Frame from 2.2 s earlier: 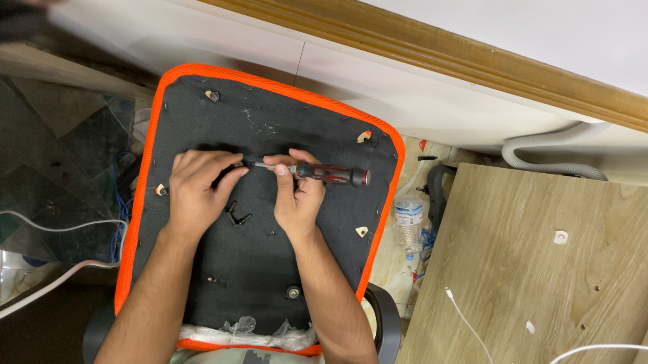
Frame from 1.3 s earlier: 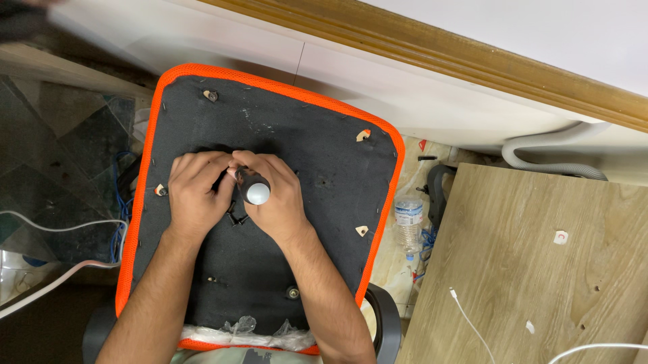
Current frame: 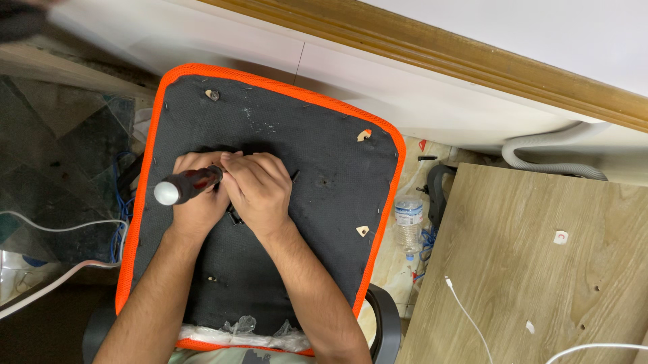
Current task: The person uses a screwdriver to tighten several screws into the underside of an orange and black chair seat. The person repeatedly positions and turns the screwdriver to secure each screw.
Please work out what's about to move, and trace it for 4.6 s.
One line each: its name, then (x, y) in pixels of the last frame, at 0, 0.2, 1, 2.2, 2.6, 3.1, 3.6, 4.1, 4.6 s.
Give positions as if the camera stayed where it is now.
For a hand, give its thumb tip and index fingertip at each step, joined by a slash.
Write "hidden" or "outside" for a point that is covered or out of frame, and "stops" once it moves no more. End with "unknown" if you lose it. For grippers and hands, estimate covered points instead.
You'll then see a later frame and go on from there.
black and red screwdriver: (194, 182) (194, 170) (205, 189) (231, 186) (233, 183) (222, 186) (236, 176) (225, 181) (228, 187)
right hand: (224, 164)/(224, 158) (223, 165)/(222, 156) (230, 168)/(225, 161) (237, 159)/(237, 159) (240, 160)/(237, 158) (244, 169)/(233, 160) (238, 161)/(237, 158) (241, 161)/(239, 160) (239, 166)/(234, 159)

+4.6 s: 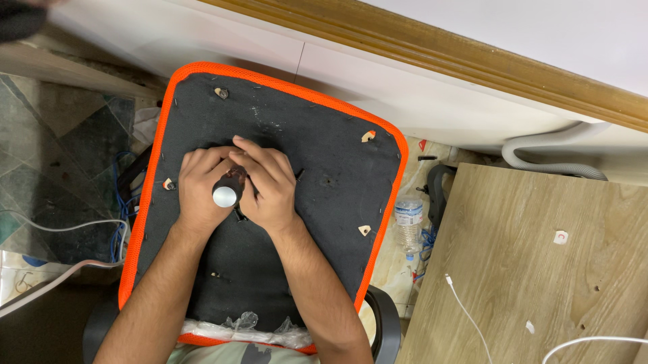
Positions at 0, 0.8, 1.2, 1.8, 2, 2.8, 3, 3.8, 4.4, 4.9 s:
black and red screwdriver: (230, 186) (255, 168) (234, 173) (235, 180) (231, 180) (231, 183) (230, 185) (232, 189) (248, 191) (246, 185)

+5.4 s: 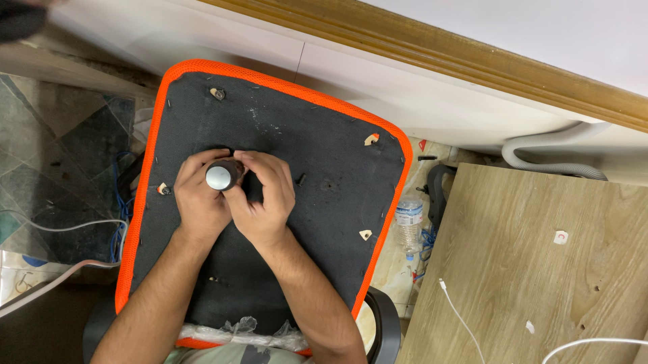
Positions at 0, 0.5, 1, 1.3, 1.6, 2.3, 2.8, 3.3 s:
black and red screwdriver: (227, 174) (224, 189) (231, 195) (230, 190) (229, 186) (243, 188) (237, 191) (230, 188)
right hand: (234, 172)/(244, 161) (232, 175)/(235, 163) (220, 182)/(231, 162) (232, 172)/(230, 160) (237, 171)/(232, 158) (228, 173)/(236, 161) (233, 172)/(230, 159) (238, 176)/(229, 155)

